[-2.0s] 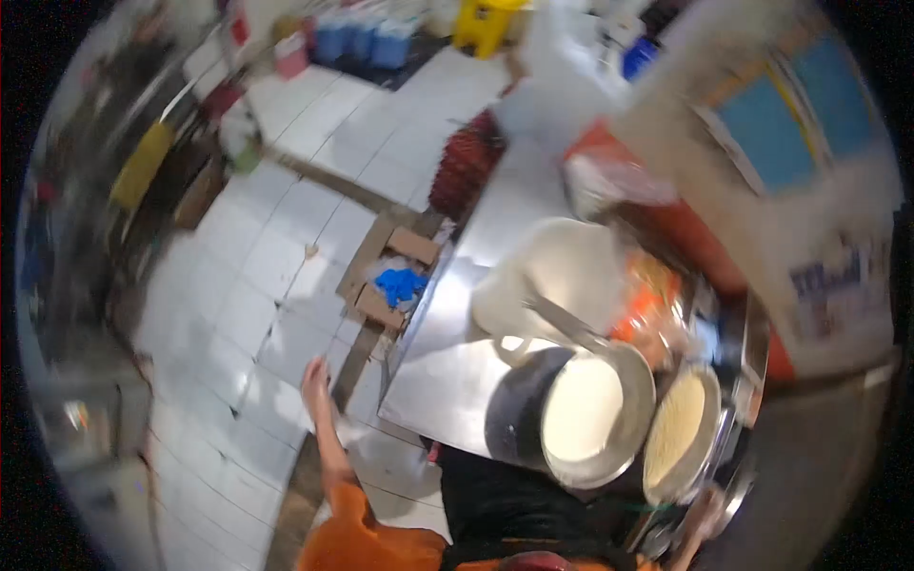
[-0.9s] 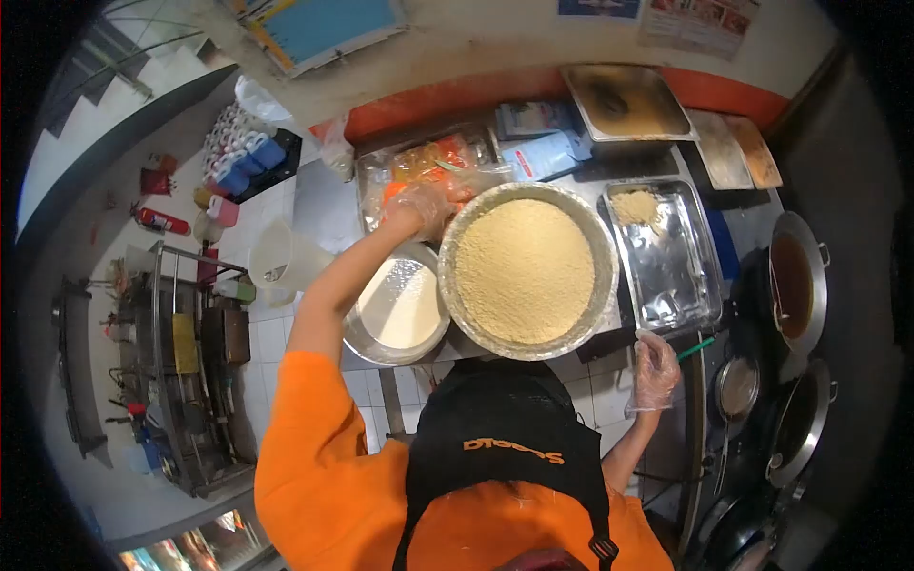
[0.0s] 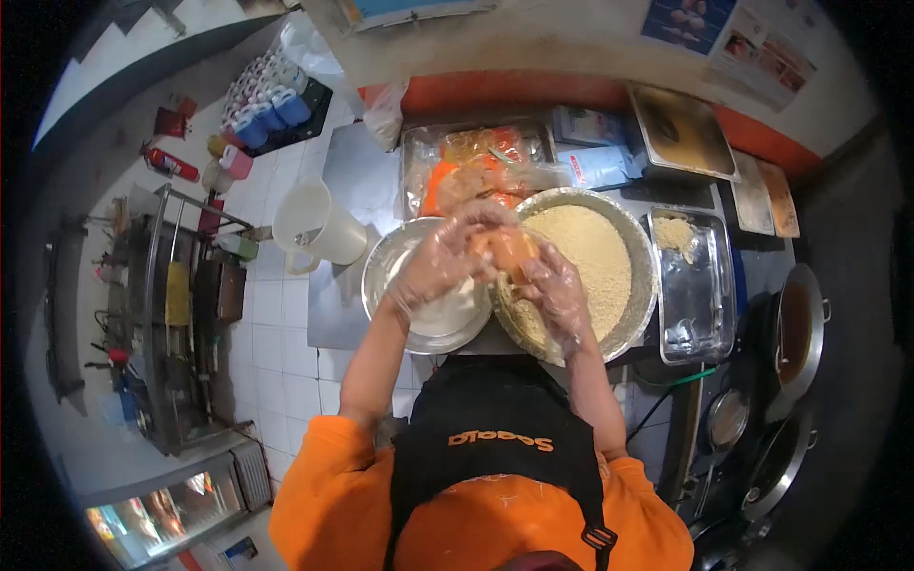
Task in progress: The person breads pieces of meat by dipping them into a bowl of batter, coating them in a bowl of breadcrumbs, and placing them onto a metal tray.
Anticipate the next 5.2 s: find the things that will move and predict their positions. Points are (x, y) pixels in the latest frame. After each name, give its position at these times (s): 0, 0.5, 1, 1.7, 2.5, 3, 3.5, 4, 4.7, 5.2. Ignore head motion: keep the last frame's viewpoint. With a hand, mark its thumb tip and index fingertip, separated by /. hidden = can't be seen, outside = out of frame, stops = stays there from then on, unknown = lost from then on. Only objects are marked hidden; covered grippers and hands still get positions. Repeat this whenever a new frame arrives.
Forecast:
piece of chicken meat: (506, 250) (466, 290) (474, 283) (434, 295) (415, 288) (499, 247) (551, 268) hidden hidden hidden
left hand: (495, 254)/(500, 218) (439, 276)/(456, 266) (454, 280)/(459, 264) (441, 297)/(437, 291) (418, 274)/(407, 272) (502, 245)/(489, 235) (551, 246)/(540, 232) (534, 248)/(529, 230) (531, 283)/(532, 247) (526, 280)/(537, 235)
right hand: (528, 256)/(526, 242) (481, 266)/(481, 262) (503, 263)/(505, 247) (572, 291)/(573, 231) (555, 280)/(560, 228) (566, 293)/(569, 255) (578, 299)/(597, 277) (571, 284)/(592, 272) (567, 260)/(585, 252) (582, 299)/(599, 294)

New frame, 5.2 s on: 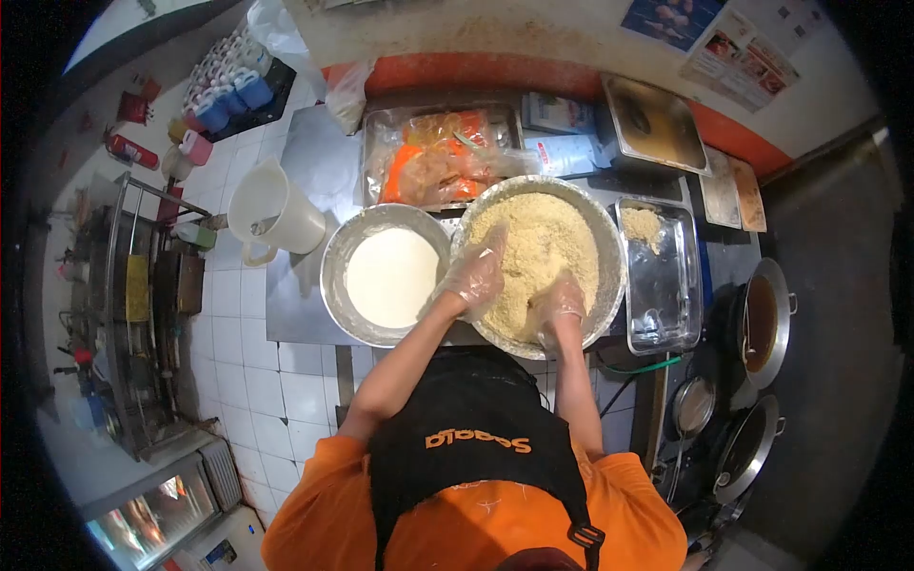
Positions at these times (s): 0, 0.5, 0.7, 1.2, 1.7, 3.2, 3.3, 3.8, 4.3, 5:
piece of chicken meat: hidden hidden hidden (530, 240) (654, 239) (643, 249) stops
piece of chicken meat: hidden hidden hidden hidden hidden (443, 178) (468, 187) (434, 246) (427, 258) (403, 296)
left hand: (492, 269)/(503, 223) (497, 289)/(510, 244) (499, 289)/(517, 247) (458, 278)/(472, 234) (422, 260)/(419, 217) (462, 176)/(470, 156) (477, 182)/(486, 162) (413, 239)/(426, 230) (407, 253)/(400, 240) (410, 300)/(403, 293)
right hand: (549, 289)/(566, 284) (547, 277)/(553, 257) (538, 272)/(540, 252) (545, 238)/(548, 234) (672, 238)/(668, 232) (646, 259)/(648, 250) (573, 236)/(574, 217) (454, 232)/(451, 239) (470, 222)/(462, 237) (524, 242)/(520, 246)

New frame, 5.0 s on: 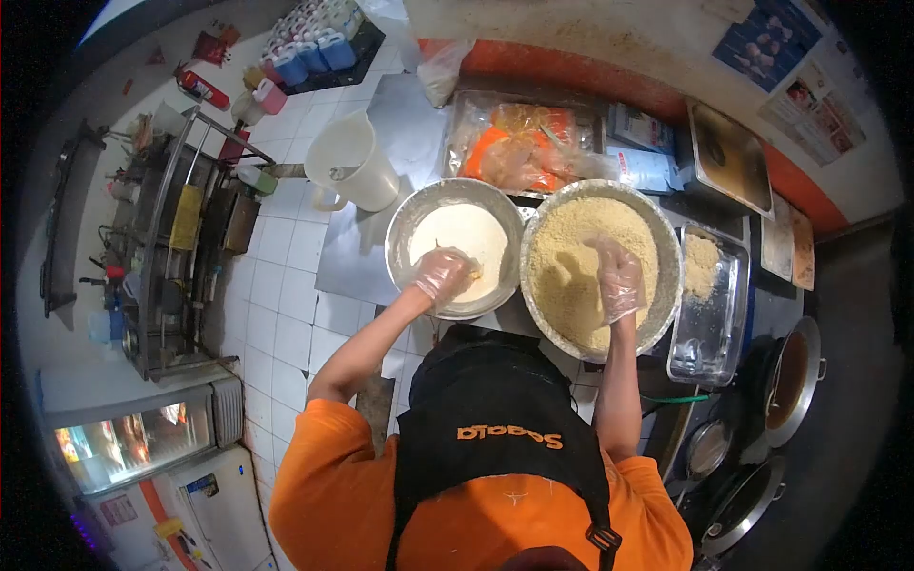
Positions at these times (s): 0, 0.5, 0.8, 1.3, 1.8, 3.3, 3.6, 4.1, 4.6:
piece of chicken meat: (466, 271) (450, 253) (448, 243) (441, 230) (538, 221) hidden hidden hidden hidden
left hand: (472, 276)/(466, 269) (456, 248)/(450, 237) (450, 238)/(448, 228) (441, 226)/(442, 213) (540, 219)/(538, 200) (557, 266)/(563, 226) (563, 264)/(565, 220) (561, 280)/(571, 242) (553, 301)/(565, 283)
right hand: (598, 241)/(591, 245) (578, 293)/(587, 244) (609, 276)/(610, 254) (566, 296)/(589, 216) (587, 303)/(594, 264) (596, 261)/(609, 256) (611, 260)/(632, 240) (584, 300)/(605, 299) (605, 288)/(618, 252)

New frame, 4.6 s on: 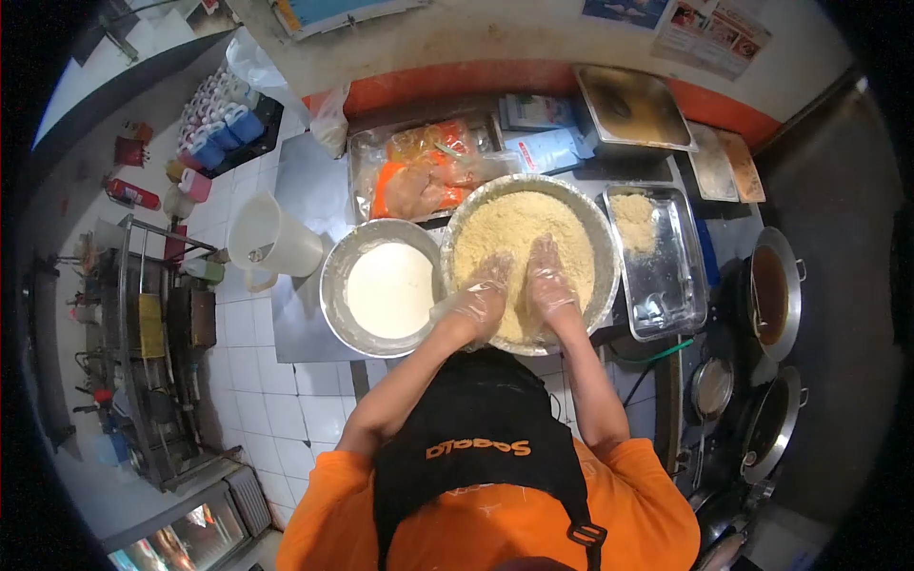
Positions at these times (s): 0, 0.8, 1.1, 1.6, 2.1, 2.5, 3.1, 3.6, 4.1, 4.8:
piece of chicken meat: hidden (542, 251) (628, 243) (635, 256) (643, 259) stops
piece of chicken meat: hidden hidden hidden hidden hidden hidden hidden (419, 138) (396, 135) (392, 151)
left hand: (488, 310)/(496, 288) (448, 192)/(450, 187) (445, 186)/(447, 185) (434, 183)/(427, 181) (420, 184)/(416, 183) (418, 177)/(417, 179) (393, 151)/(393, 157) (393, 121)/(399, 123) (374, 131)/(390, 116) (364, 148)/(378, 127)
right hand: (538, 279)/(539, 240) (562, 240)/(578, 233) (659, 238)/(657, 236) (654, 255)/(655, 258) (679, 275)/(681, 273) (668, 285)/(670, 279) (631, 250)/(630, 244) (445, 189)/(464, 149) (411, 157)/(411, 137) (406, 165)/(402, 151)

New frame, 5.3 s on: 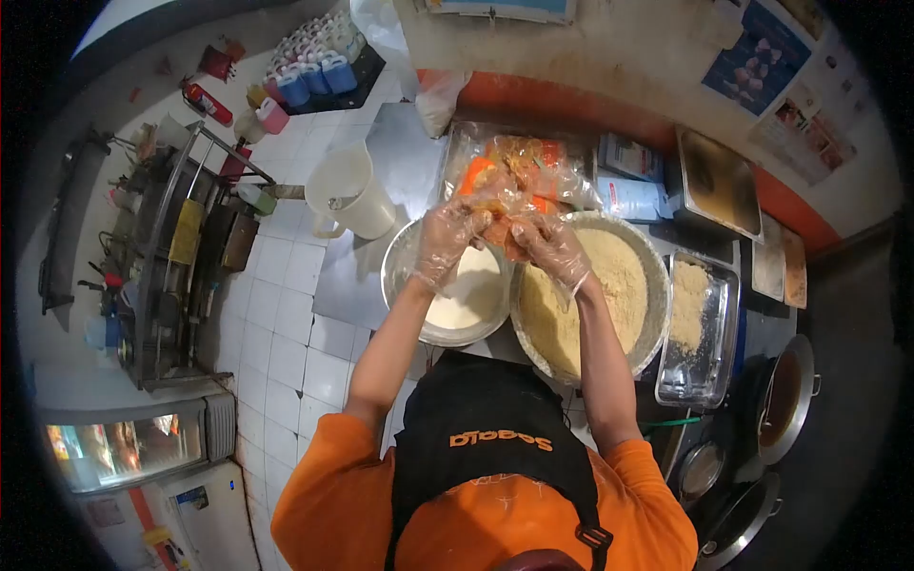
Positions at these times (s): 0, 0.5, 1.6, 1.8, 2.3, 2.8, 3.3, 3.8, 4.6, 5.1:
piece of chicken meat: (497, 227) (449, 304) (431, 276) (440, 279) (560, 265) (572, 272) (582, 277) (590, 282) hidden hidden
left hand: (488, 216)/(492, 207) (458, 302)/(450, 302) (435, 268)/(429, 265) (435, 266)/(428, 263) (559, 261)/(551, 255) (551, 278)/(542, 273) (557, 304)/(573, 270) (543, 295)/(544, 272) (550, 307)/(571, 269) (541, 299)/(561, 268)
right hand: (515, 228)/(509, 229) (576, 283)/(573, 288) (580, 291)/(585, 268) (560, 292)/(574, 249) (572, 332)/(582, 295) (572, 325)/(592, 319) (592, 293)/(606, 268) (585, 289)/(594, 279) (565, 330)/(584, 325) (604, 299)/(610, 294)

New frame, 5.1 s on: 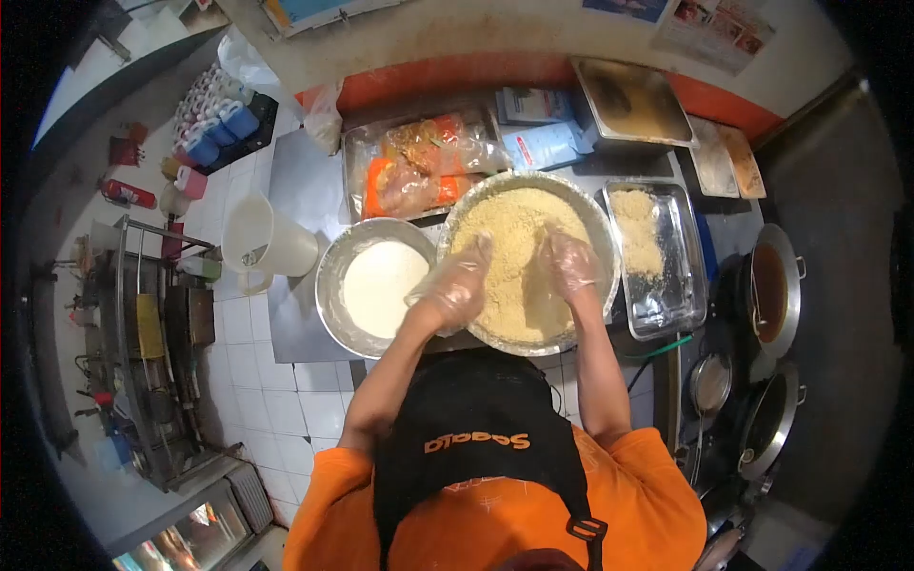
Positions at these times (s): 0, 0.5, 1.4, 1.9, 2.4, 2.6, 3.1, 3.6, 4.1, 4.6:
piece of chicken meat: hidden (521, 245) (651, 281) stops
piece of chicken meat: hidden hidden hidden (398, 151) (467, 230) (447, 239) (438, 251) (432, 271) (435, 272) (441, 276)
left hand: (472, 280)/(483, 242) (438, 185)/(434, 186) (403, 174)/(394, 175) (408, 145)/(397, 121) (447, 237)/(425, 189) (438, 260)/(437, 232) (437, 267)/(429, 237) (434, 279)/(431, 249) (449, 271)/(437, 268) (442, 272)/(440, 271)
right hand: (540, 258)/(545, 250) (539, 237)/(546, 234) (667, 288)/(670, 289) (671, 266)/(674, 259) (463, 235)/(457, 217) (449, 241)/(450, 213) (444, 268)/(449, 244) (449, 261)/(443, 252) (434, 305)/(438, 248) (445, 302)/(447, 290)

